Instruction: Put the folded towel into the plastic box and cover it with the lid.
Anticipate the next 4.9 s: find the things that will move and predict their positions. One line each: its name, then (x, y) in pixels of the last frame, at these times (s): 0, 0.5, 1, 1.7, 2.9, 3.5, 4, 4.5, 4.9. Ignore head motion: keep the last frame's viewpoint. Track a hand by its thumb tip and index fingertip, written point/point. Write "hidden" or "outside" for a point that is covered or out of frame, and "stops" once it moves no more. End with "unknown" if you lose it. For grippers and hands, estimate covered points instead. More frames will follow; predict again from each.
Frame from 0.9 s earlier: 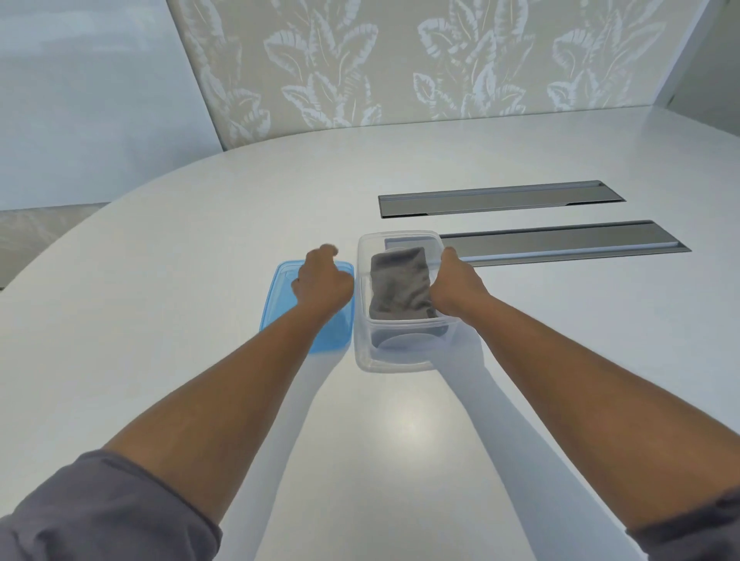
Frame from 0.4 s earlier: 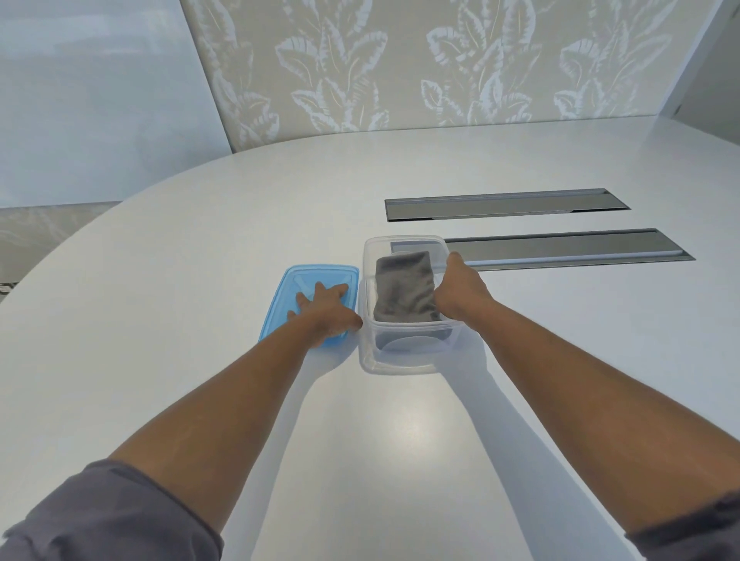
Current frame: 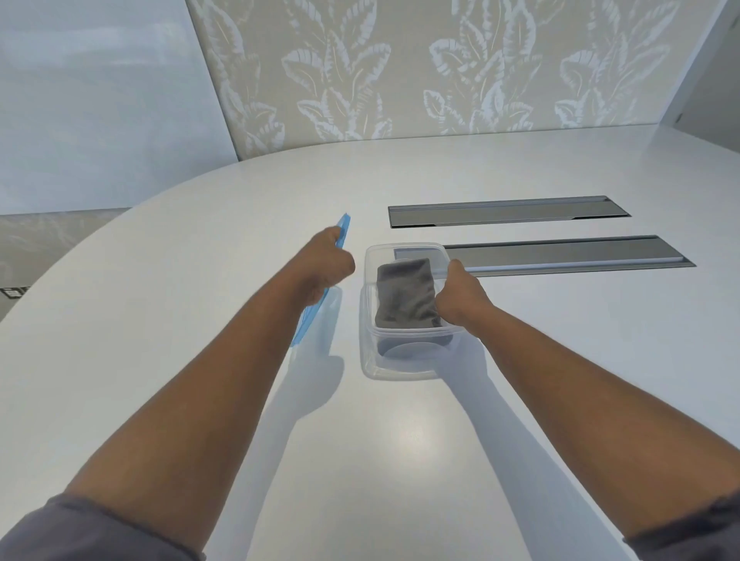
blue plastic lid: (323, 279) (370, 231) (402, 265) (404, 286) (403, 291) (404, 290) (403, 290) (399, 292) (388, 294)
clear plastic box: (409, 308) (409, 308) (409, 308) (409, 308) (409, 308) (409, 308) (409, 308) (397, 313) (386, 320)
left hand: (341, 269)/(344, 239) (352, 228)/(367, 190) (365, 250)/(377, 234) (365, 274)/(371, 280) (373, 285)/(361, 264) (394, 270)/(396, 250) (391, 267)/(396, 248) (362, 267)/(357, 270) (346, 284)/(364, 287)
right hand: (444, 295)/(447, 278) (434, 263)/(435, 268) (437, 242)/(434, 256) (432, 263)/(430, 277) (430, 276)/(443, 256) (405, 271)/(426, 251) (405, 268)/(423, 246) (440, 283)/(432, 284) (429, 292)/(413, 282)

